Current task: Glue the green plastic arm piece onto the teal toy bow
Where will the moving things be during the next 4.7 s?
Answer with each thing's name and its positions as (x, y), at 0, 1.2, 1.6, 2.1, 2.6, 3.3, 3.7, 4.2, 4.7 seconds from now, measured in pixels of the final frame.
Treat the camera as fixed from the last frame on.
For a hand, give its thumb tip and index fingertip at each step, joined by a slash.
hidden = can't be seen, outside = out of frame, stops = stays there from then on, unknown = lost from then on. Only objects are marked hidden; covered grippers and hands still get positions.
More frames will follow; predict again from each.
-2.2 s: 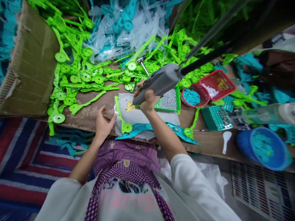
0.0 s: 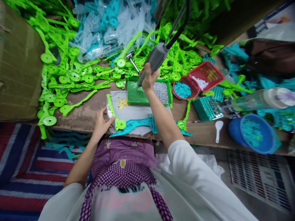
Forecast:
gray electric screwdriver: (154, 62) (144, 108) (140, 113) (116, 119) (124, 114) (123, 35) stops
teal toy bow: (152, 124) (152, 124) (152, 124) (152, 124) (152, 124) (134, 121) (135, 121) (130, 117) (130, 115)
green plastic arm piece: (113, 112) (111, 115) (111, 112) (110, 109) (109, 105) (99, 105) stops
left hand: (114, 117)/(106, 107) (121, 123)/(119, 124) (117, 119)/(119, 118) unknown
right hand: (147, 65)/(138, 67) (132, 120)/(120, 110) (130, 123)/(121, 114) (103, 130)/(106, 123) (110, 123)/(112, 118) (127, 119)/(128, 118) (128, 117)/(129, 121) (129, 117)/(129, 114) (163, 140)/(162, 141)

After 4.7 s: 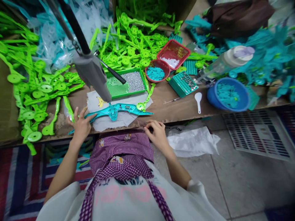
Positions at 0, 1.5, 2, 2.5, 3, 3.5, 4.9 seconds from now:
teal toy bow: (113, 111) (115, 110) (118, 107) (117, 109) (117, 109) (117, 109) (113, 111)
left hand: (89, 120)/(97, 115) (140, 119)/(151, 109) (120, 133)/(132, 121) (146, 113)/(148, 113) (137, 122)/(139, 120) (138, 121)/(139, 121) (148, 113)/(147, 105)
right hand: (146, 125)/(146, 127) (149, 109)/(142, 114) (154, 111)/(152, 112) (151, 116)/(148, 112) (141, 118)/(139, 122) (141, 121)/(138, 121) (156, 94)/(155, 95)

